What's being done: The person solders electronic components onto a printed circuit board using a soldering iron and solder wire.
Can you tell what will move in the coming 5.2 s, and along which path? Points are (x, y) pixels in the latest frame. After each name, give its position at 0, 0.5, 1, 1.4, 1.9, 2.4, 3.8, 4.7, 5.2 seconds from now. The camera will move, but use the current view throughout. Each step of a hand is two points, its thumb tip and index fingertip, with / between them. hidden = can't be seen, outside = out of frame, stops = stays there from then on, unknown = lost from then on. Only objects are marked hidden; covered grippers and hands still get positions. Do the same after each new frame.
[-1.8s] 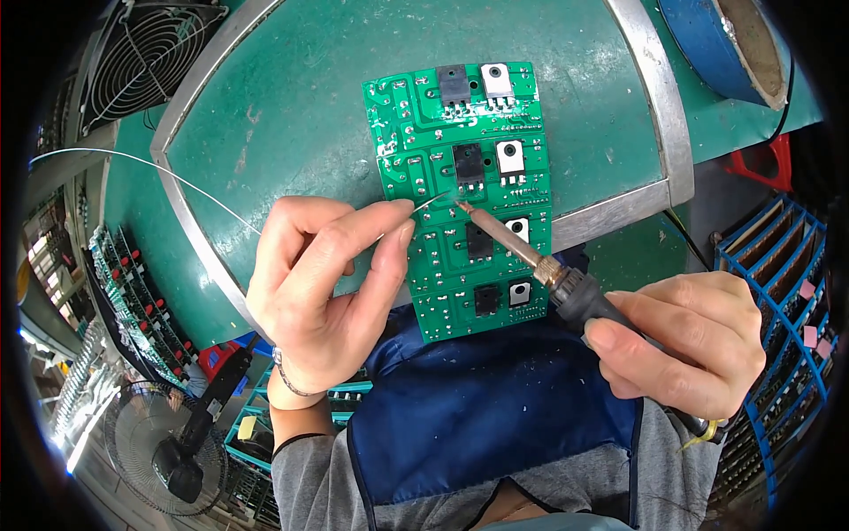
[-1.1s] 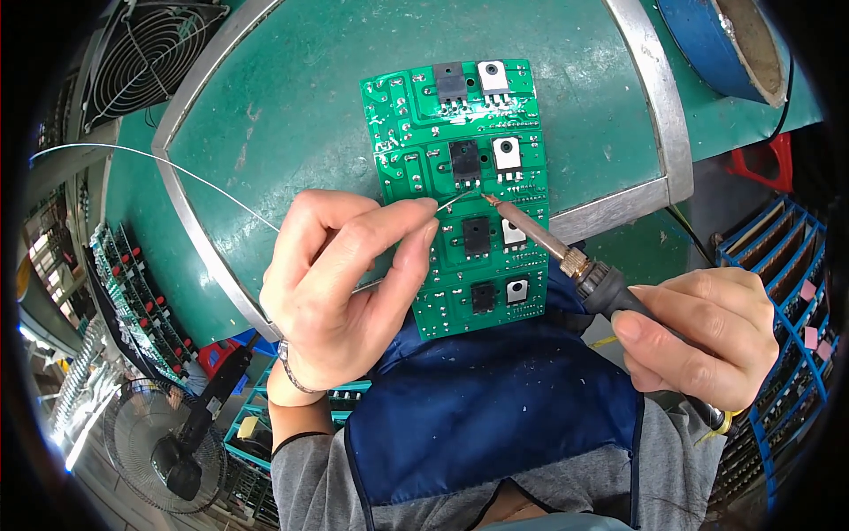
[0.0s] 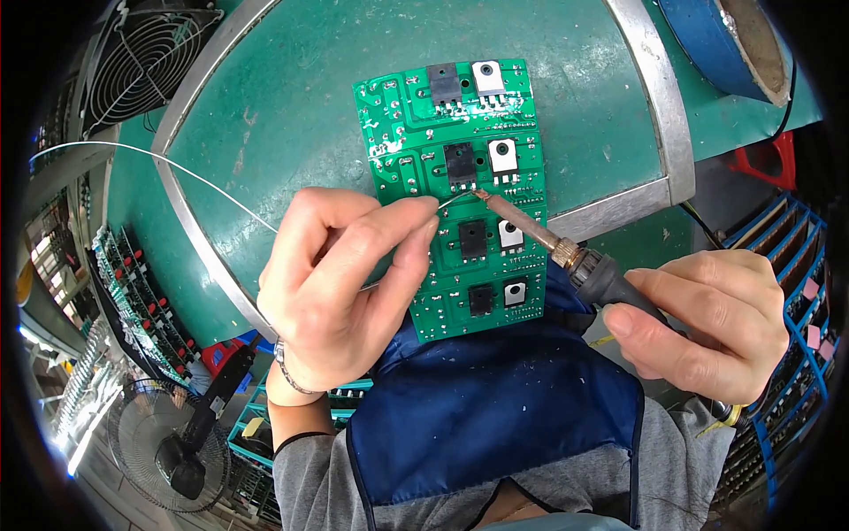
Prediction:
green printed circuit board: (458, 195) (458, 195) (458, 195) (458, 195) (458, 195) (458, 195) (458, 195) (434, 196) (423, 205)
solder wire: (252, 212) (260, 211) (244, 220) (252, 218) (238, 226) (228, 221) (188, 172) (195, 163) (182, 183)
soldering iron with dark grey handle and yellow tie: (597, 279) (595, 276) (603, 287) (589, 276) (589, 280) (768, 166) hidden hidden hidden
left hand: (411, 229)/(416, 202) (420, 225)/(427, 198) (402, 235)/(403, 209) (410, 233)/(412, 207) (391, 236)/(387, 214) (391, 234)/(387, 209) (381, 141)/(350, 80) (369, 122)/(354, 79) (325, 106)/(314, 77)
right hand: (621, 323)/(622, 316) (618, 326)/(623, 312) (623, 342)/(633, 319) (621, 318)/(618, 311) (612, 334)/(618, 307) (754, 260)/(801, 180) unknown

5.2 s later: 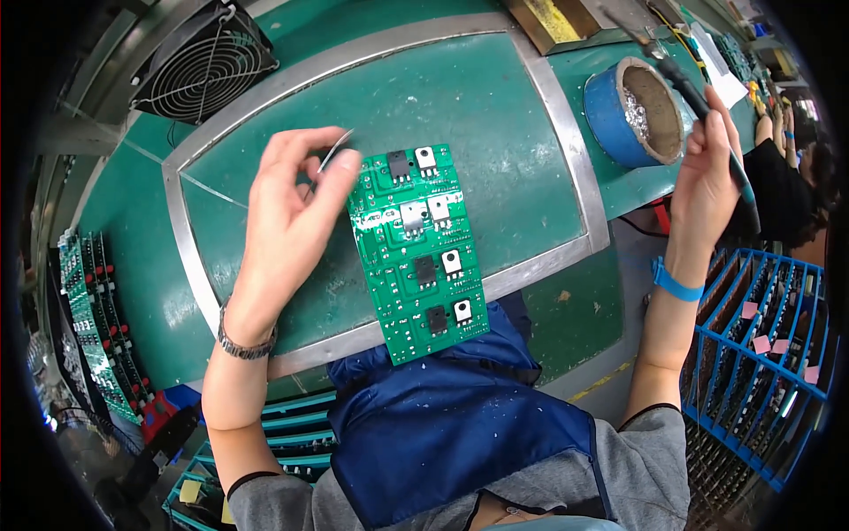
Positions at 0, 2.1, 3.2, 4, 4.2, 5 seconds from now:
solder wire: (219, 194) (249, 161) (265, 239) (270, 237) (273, 238) (260, 227)
soldering iron with black and teal handle: (692, 98) (656, 245) (539, 306) (531, 318) stops
left hand: (356, 168)/(345, 145) (384, 174)/(375, 153) (384, 272)/(394, 253) (382, 271)/(389, 250) (389, 271)/(396, 250) (370, 271)/(379, 244)
right hand: (715, 116)/(704, 87) (714, 328)/(687, 245) (548, 345)/(549, 328) (537, 365)/(544, 334) (538, 362)/(544, 333) (542, 350)/(548, 331)

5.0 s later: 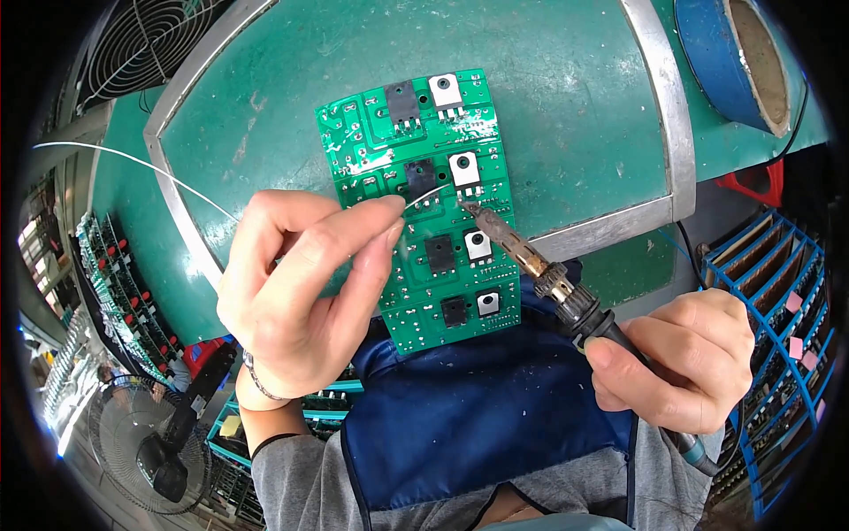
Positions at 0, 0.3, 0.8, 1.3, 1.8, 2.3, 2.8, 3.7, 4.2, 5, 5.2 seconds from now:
green printed circuit board: (424, 215) (424, 215) (424, 215) (424, 215) (424, 215) (428, 198) (435, 186) (401, 128) stops
solder wire: (216, 206) (234, 216) (251, 218) (251, 222) (250, 228) (233, 237) (253, 218) (193, 215) (203, 207) stops
soldering iron with black and teal handle: (588, 319) (615, 324) (608, 311) (606, 307) (608, 311) (661, 330) (693, 326) (570, 286) (552, 286) stops
left hand: (375, 233)/(380, 202) (396, 238)/(404, 211) (414, 239)/(426, 213) (411, 247)/(429, 212) (418, 268)/(429, 238) (450, 345)/(467, 314) (455, 312)/(476, 295) (355, 222)/(348, 200) (357, 214)/(353, 191) stops
right hand: (591, 370)/(605, 354) (607, 393)/(629, 358) (600, 387)/(623, 344) (597, 389)/(622, 342) (603, 392)/(624, 345) (649, 379)/(668, 369) (669, 382)/(702, 366) (585, 333)/(588, 314) (564, 337)/(568, 321) (550, 372)/(573, 324) (550, 370)/(571, 322)

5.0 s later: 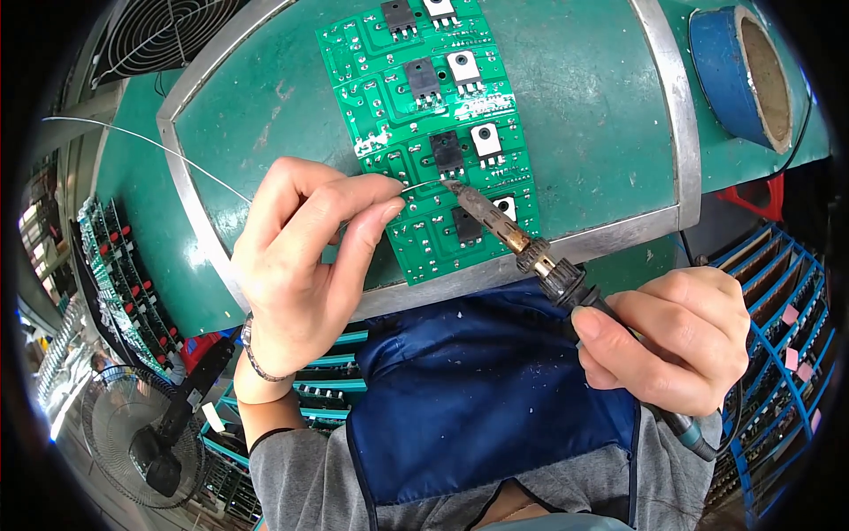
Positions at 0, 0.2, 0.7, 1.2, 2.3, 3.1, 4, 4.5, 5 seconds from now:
solder wire: (223, 185) (223, 186) (233, 181) (228, 181) (253, 191) (257, 184) (264, 179) (251, 193) (255, 210)
soldering iron with black and teal handle: (569, 288) (569, 288) (570, 287) (603, 284) (597, 261) (620, 269) (612, 264) (610, 261) (632, 266)
left hand: (383, 209)/(385, 185) (383, 208)/(385, 183) (393, 206)/(396, 182) (391, 205)/(400, 180) (413, 210)/(425, 182) (418, 204)/(433, 180) (422, 203)/(443, 177) (417, 250)/(435, 216) (434, 231)/(456, 203)
right hand: (570, 366)/(593, 320) (569, 365)/(590, 319) (570, 364)/(590, 320) (608, 355)/(629, 310) (613, 321)/(626, 288) (631, 340)/(648, 294) (623, 331)/(640, 289) (623, 328)/(637, 286) (639, 340)/(657, 295)

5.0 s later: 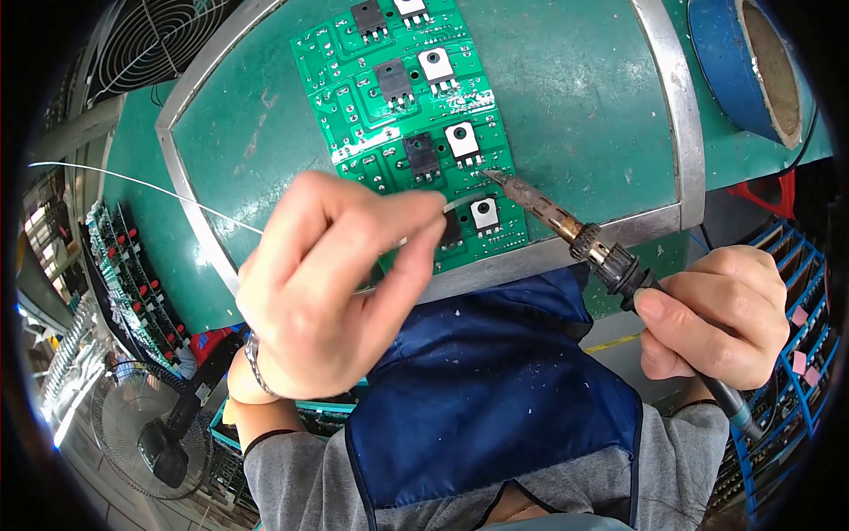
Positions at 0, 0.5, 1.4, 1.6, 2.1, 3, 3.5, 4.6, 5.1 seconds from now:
solder wire: (236, 222) (250, 204) (251, 206) (256, 232) (246, 232) (249, 254) (254, 251) (258, 251) (267, 256)
soldering iron with black and teal handle: (622, 272) (615, 263) (614, 266) (625, 291) (642, 311) (567, 314) (563, 317) (588, 312) (583, 312)
left hand: (413, 235)/(431, 208) (418, 199)/(431, 179) (428, 216)/(441, 184) (433, 285)/(431, 225) (408, 268)/(415, 239) (397, 248)/(393, 234) (404, 244)/(401, 230) (411, 248)/(418, 230) (416, 246)/(427, 225)
right hand: (628, 351)/(649, 305) (625, 341)/(644, 294) (622, 340)/(641, 296) (628, 369)/(649, 321) (636, 379)/(659, 342) (579, 362)/(584, 349) (564, 386)/(589, 345) (596, 367)/(610, 342) (590, 368)/(605, 339)

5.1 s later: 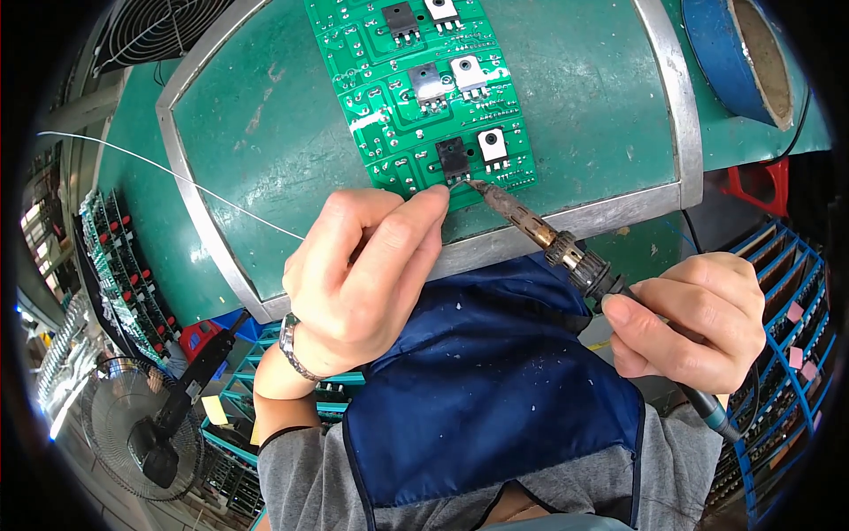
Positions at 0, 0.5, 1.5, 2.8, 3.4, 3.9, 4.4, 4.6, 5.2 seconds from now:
green printed circuit board: (411, 62) (411, 62) (411, 62) (411, 62) (411, 62) (411, 62) (411, 62) (418, 61) (400, 98)
solder wire: (268, 223) (253, 219) (280, 208) (298, 198) (304, 199) (282, 213) (137, 164) stops
soldering iron with black and teal handle: (596, 280) (605, 291) (615, 277) (629, 274) (626, 270) (631, 278) (801, 182) (804, 172) (719, 216)
left hand: (422, 220)/(436, 193) (412, 225)/(420, 196) (439, 216)/(450, 185) (455, 213)/(476, 186) (456, 210)/(480, 185) (438, 222)/(453, 196) (301, 108)/(282, 63) outside (300, 39)/(307, 35)
right hand: (605, 339)/(620, 306) (611, 350)/(628, 312) (617, 333)/(635, 302) (633, 337)/(652, 300) (629, 328)/(645, 296) (635, 337)/(653, 306) (800, 215)/(811, 194) (799, 187)/(807, 164) (714, 274)/(716, 209)

